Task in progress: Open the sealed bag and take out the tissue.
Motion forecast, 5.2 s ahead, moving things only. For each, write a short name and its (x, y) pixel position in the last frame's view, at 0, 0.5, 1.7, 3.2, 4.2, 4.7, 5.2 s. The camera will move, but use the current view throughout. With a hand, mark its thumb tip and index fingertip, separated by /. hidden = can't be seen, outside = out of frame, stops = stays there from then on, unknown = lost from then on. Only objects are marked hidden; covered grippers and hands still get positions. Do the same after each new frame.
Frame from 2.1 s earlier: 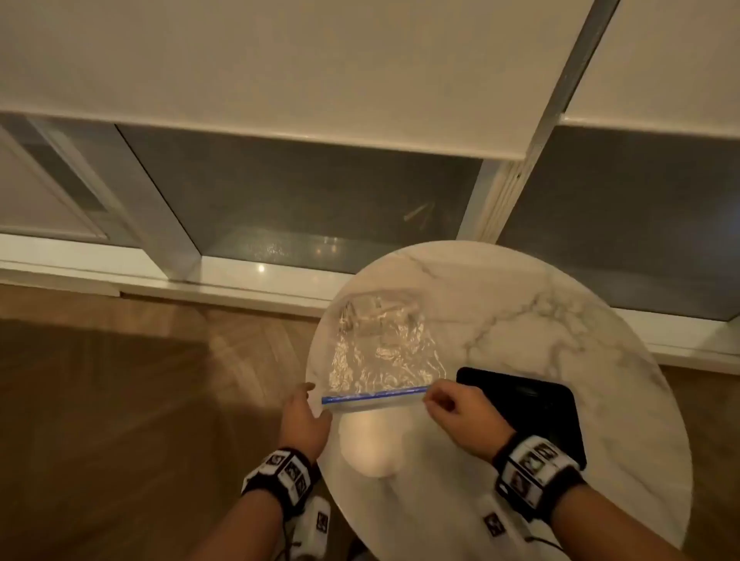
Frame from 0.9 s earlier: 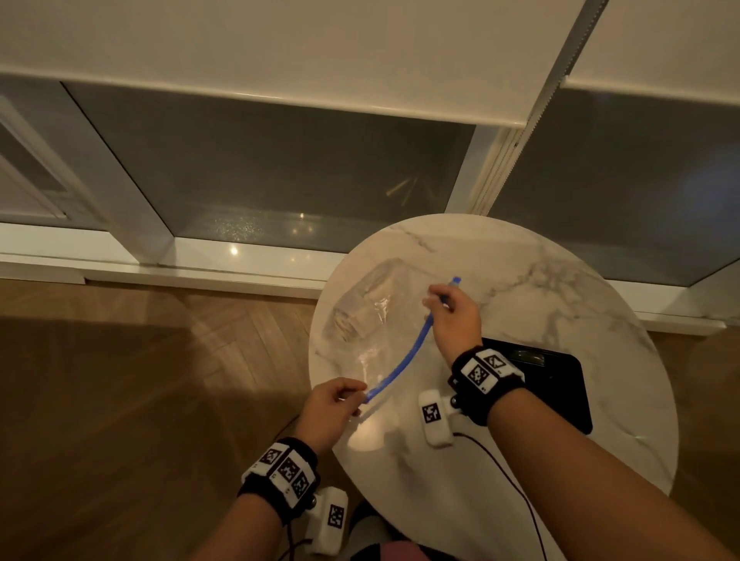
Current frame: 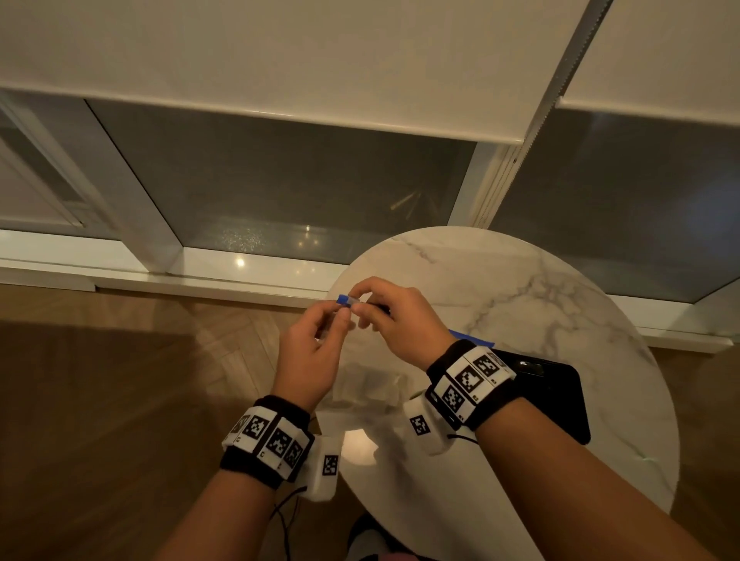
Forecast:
clear zip bag with blue seal: (376, 370) (367, 349) (434, 363) (408, 263) (394, 329) (384, 328) (375, 327)
bunch of white tissues: (370, 387) (366, 363) (437, 368) (403, 254) (384, 311) (384, 311) hidden
left hand: (341, 313)/(350, 306) (318, 285)/(331, 293) (361, 361)/(375, 341) (359, 288)/(369, 251) (387, 400)/(400, 339) unknown
right hand: (353, 303)/(348, 300) (390, 308)/(390, 310) (488, 325)/(488, 328) (450, 264)/(442, 238) (407, 341)/(407, 337) unknown

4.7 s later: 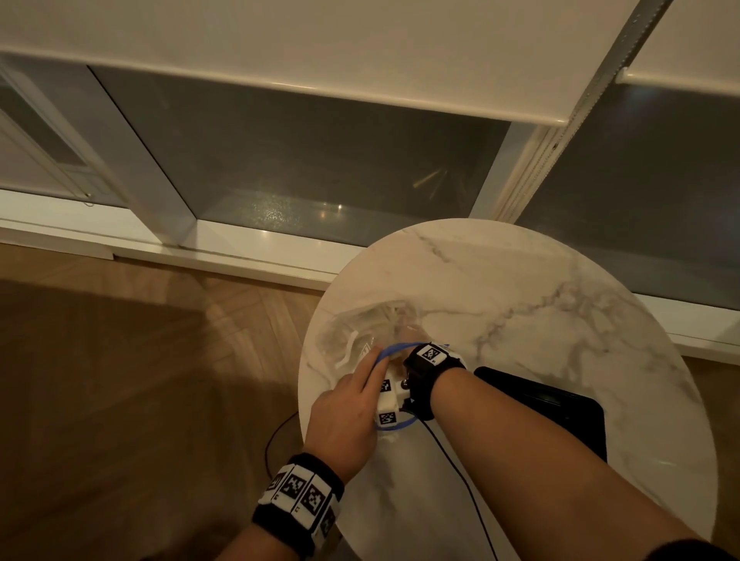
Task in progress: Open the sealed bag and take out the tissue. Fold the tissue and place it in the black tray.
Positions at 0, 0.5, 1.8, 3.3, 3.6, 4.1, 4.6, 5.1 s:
bunch of white tissues: (376, 326) hidden (415, 389) (467, 516) (441, 488) (407, 484) (429, 481) (447, 489)

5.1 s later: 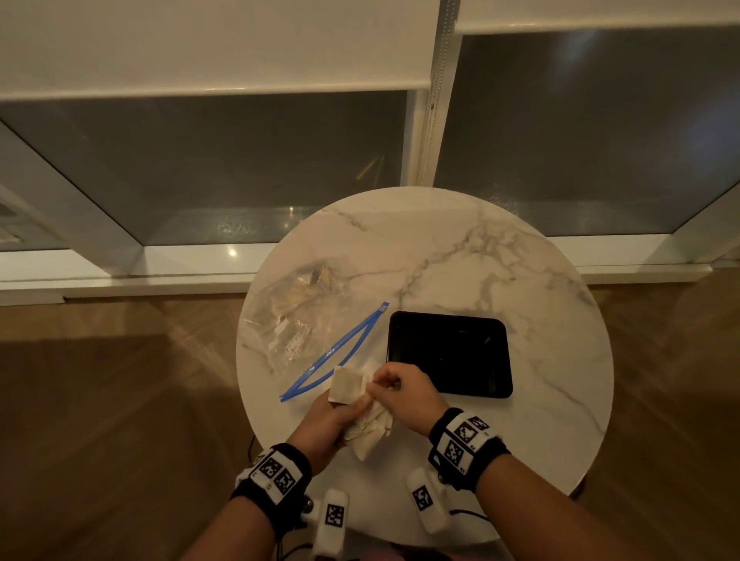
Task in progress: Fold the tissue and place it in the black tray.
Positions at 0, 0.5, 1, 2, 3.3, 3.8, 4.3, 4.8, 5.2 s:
bunch of white tissues: (361, 412) (374, 399) (358, 411) (342, 410) stops
small white tissue square: hidden (387, 369) (425, 334) (407, 339) (406, 331) stops
left hand: (369, 396)/(376, 397) (380, 398)/(376, 380) (369, 400)/(369, 398) (394, 345)/(400, 343) (395, 358)/(390, 352) (393, 356)/(387, 352) (345, 371)/(349, 374) (325, 408)/(313, 401) (325, 418)/(322, 408)
right hand: (367, 388)/(370, 386) (387, 362)/(388, 363) (440, 332)/(437, 337) (419, 337)/(420, 330) (416, 336)/(416, 334) (414, 341)/(421, 339) (416, 342)/(416, 339) (374, 425)/(381, 437) (383, 401)/(387, 416)

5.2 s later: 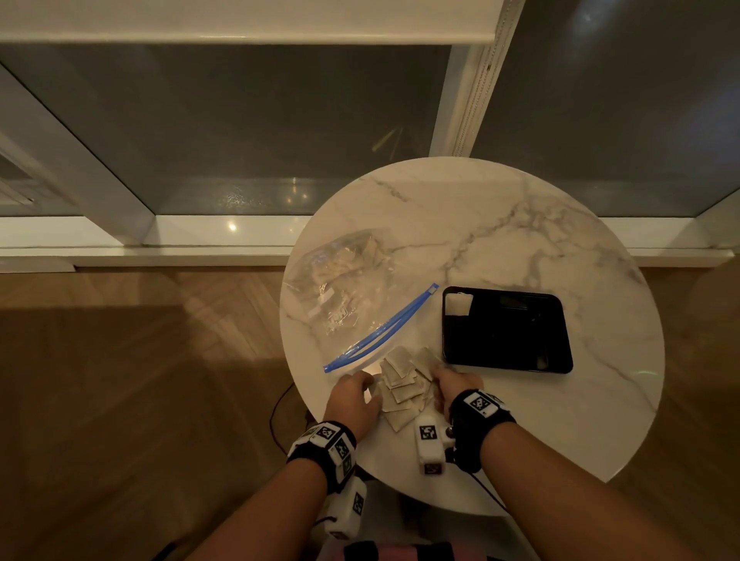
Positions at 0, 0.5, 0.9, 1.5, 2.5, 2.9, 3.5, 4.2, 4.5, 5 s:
small white tissue square: (428, 363) (418, 387) (431, 356) (466, 325) (455, 316) stops
left hand: (379, 389)/(373, 379) (378, 373)/(376, 387) (418, 353)/(424, 352) (453, 333)/(453, 331) (441, 343)/(442, 335) (439, 344)/(441, 335) (440, 342)/(440, 334) (411, 359)/(411, 370) (382, 384)/(379, 382) (372, 396)/(362, 386)
right hand: (432, 374)/(435, 389) (426, 384)/(424, 385) (443, 352)/(445, 354) (477, 331)/(474, 328) (467, 326)/(471, 321) (462, 323)/(468, 318) (461, 321)/(471, 317) (458, 334)/(459, 334) (426, 397)/(428, 398) (391, 418)/(410, 406)

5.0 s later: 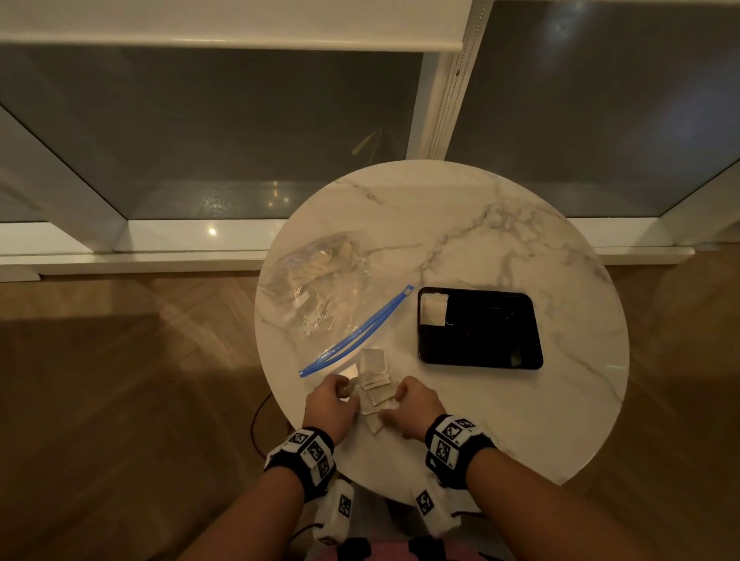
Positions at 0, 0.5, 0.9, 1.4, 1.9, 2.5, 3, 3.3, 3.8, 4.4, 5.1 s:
small white tissue square: (376, 420) (386, 397) (395, 384) (405, 351) (425, 340) (449, 323) (435, 320) (435, 316) (438, 315) (439, 314) (442, 311)
left hand: (357, 393)/(347, 384) (367, 386)/(361, 384) (374, 375)/(379, 364) (399, 360)/(399, 359) (414, 334)/(418, 331) (423, 343)/(421, 337) (425, 342)/(422, 331) (425, 340)/(423, 329) (425, 340)/(423, 328) (422, 338)/(418, 331) (358, 371)/(358, 366)
right hand: (376, 413)/(394, 401) (393, 401)/(399, 384) (402, 383)/(400, 370) (415, 360)/(415, 355) (440, 344)/(441, 347) (467, 335)/(462, 322) (453, 322)/(451, 319) (452, 319)/(454, 317) (452, 313)/(456, 307) (457, 311)/(457, 305) (424, 362)/(423, 360)

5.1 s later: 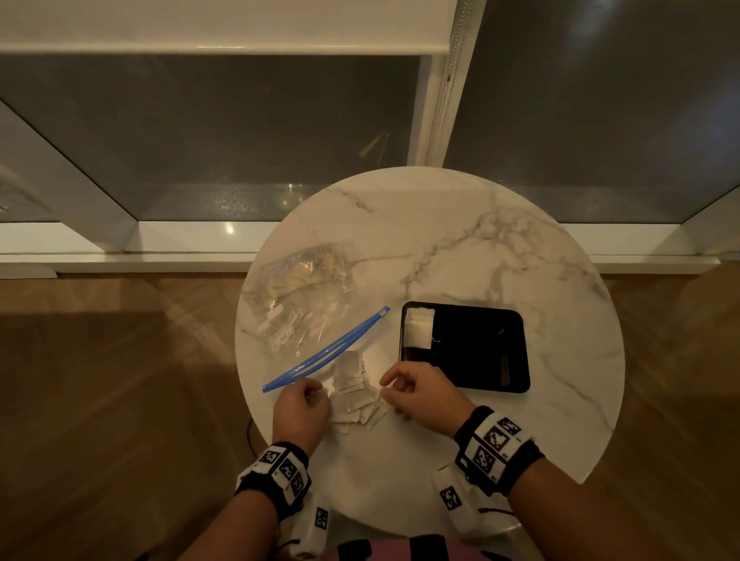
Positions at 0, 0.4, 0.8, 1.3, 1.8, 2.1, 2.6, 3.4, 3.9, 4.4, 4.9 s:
small white tissue square: (348, 367) (348, 367) (348, 367) (347, 372) (361, 364) (379, 347) (413, 346) (426, 348) (416, 344) stops
left hand: (322, 393)/(323, 388) (347, 416)/(328, 393) (340, 418)/(339, 397) (335, 418)/(344, 401) (347, 364)/(349, 354) (362, 350)/(366, 348) (400, 338)/(405, 336) (398, 353)/(393, 344) (399, 355)/(398, 351) (400, 355)/(399, 353) (393, 353)/(394, 353)
right hand: (382, 391)/(382, 389) (359, 403)/(351, 387) (354, 386)/(345, 359) (355, 373)/(351, 373) (369, 368)/(359, 364) (390, 354)/(388, 349) (421, 340)/(413, 336) (436, 344)/(438, 345) (426, 340)/(429, 339) (426, 335)/(431, 334) (432, 328)/(438, 327)

